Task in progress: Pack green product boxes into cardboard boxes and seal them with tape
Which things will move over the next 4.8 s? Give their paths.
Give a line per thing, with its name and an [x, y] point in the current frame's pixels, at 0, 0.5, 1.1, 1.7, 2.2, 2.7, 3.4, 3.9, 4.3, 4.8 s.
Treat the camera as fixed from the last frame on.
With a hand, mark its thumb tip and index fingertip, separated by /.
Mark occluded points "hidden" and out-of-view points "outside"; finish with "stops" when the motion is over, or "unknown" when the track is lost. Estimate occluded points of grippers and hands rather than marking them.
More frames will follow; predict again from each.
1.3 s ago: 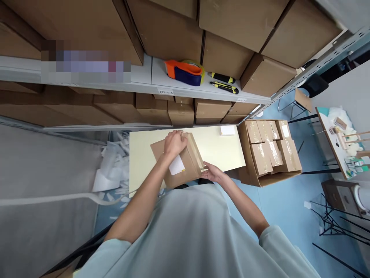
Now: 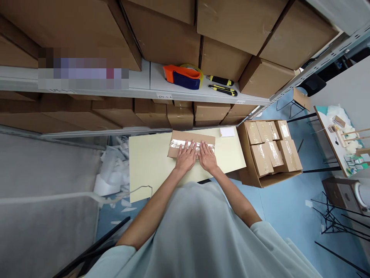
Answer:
small taped cardboard box with white label: [192, 145] [192, 144] [194, 147] [211, 165] [249, 181] [280, 183] [276, 174] [277, 174] [287, 168] [290, 121]
left hand: [195, 153]/[197, 143] [192, 151]/[187, 140] [174, 148]/[173, 144] [200, 162]/[196, 151] [245, 177]/[242, 163] [288, 187]/[278, 177] [292, 177]/[281, 178] [287, 178]/[279, 179] [294, 171]/[285, 170] [299, 127]/[293, 123]
right hand: [198, 153]/[199, 143] [198, 152]/[198, 143] [207, 147]/[212, 146] [228, 174]/[231, 172] [275, 197]/[271, 194] [309, 185]/[301, 186] [291, 166]/[289, 170] [293, 165]/[290, 165] [313, 163]/[308, 163] [316, 123]/[313, 118]

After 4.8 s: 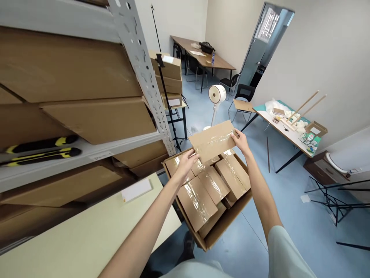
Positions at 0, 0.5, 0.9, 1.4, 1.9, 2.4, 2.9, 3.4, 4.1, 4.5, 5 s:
left hand: [202, 155]/[201, 149] [209, 155]/[206, 151] [176, 186]/[176, 183] outside unknown
right hand: [232, 134]/[231, 129] [224, 141]/[225, 134] [224, 156]/[227, 150] [135, 233]/[138, 217] unknown

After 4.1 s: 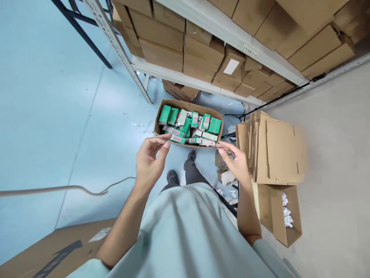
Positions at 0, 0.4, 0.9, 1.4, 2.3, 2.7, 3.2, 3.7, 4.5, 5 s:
green product box with pink picture: [195, 120] [195, 120] [195, 120] [195, 120] [193, 125] [188, 131] [185, 127] [248, 138] outside outside
left hand: [168, 144]/[163, 146] [176, 115]/[172, 119] [185, 124]/[183, 127] [185, 127]/[186, 127] [188, 128]/[188, 127] [183, 133]/[184, 132] [177, 126]/[179, 125] [243, 127]/[243, 129] outside outside
right hand: [219, 151]/[216, 144] [209, 111]/[206, 112] [194, 111]/[194, 111] [190, 116]/[191, 116] [190, 118]/[189, 114] [181, 121]/[182, 117] [179, 116]/[183, 107] [255, 146]/[279, 146] outside outside

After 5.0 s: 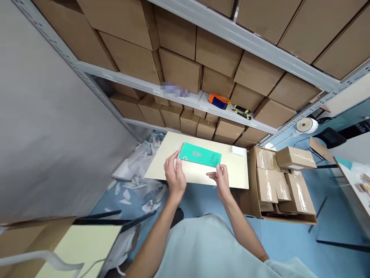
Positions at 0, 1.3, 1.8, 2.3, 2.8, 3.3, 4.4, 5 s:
green product box with pink picture: [200, 155] [197, 165] [194, 163] [194, 163] [194, 161] [187, 156] [179, 144] [176, 140]
left hand: [179, 159]/[181, 155] [189, 162]/[187, 158] [196, 169]/[195, 169] [194, 171]/[193, 170] [190, 172]/[191, 170] [181, 159]/[182, 162] [167, 149]/[174, 145] [165, 149]/[176, 148]
right hand: [217, 164]/[217, 168] [203, 172]/[208, 171] [197, 173]/[200, 164] [195, 173]/[199, 163] [195, 170]/[199, 163] [184, 160]/[190, 159] [176, 148]/[188, 144] [175, 146]/[182, 139]

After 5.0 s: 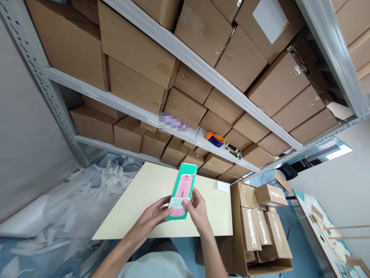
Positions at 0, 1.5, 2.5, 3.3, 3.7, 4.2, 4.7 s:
left hand: [175, 207]/[178, 199] [180, 215]/[170, 201] [180, 211]/[171, 200] [176, 211]/[179, 204] [182, 212]/[174, 199] [176, 213]/[177, 201] [180, 210]/[170, 199]
right hand: [183, 200]/[185, 186] [178, 207]/[195, 190] [178, 206]/[196, 187] [187, 206]/[194, 188] [183, 201]/[198, 185] [186, 203]/[188, 190] [179, 204]/[198, 183]

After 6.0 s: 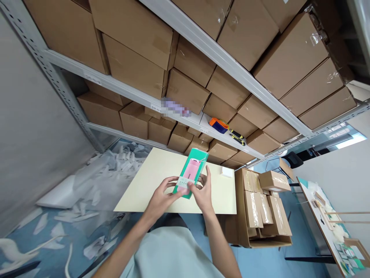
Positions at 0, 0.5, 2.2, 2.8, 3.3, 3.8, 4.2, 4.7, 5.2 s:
green product box with pink picture: [191, 173] [189, 176] [183, 194] [180, 175] [171, 184] [161, 172] [157, 167] [161, 165] [161, 165]
left hand: [185, 189]/[179, 179] [182, 191]/[182, 184] [170, 188]/[176, 176] [170, 189]/[167, 172] [164, 191]/[161, 182] [157, 186]/[151, 175] [155, 180]/[151, 170] [49, 260]/[29, 258] unknown
right hand: [188, 183]/[204, 166] [187, 185]/[197, 169] unknown

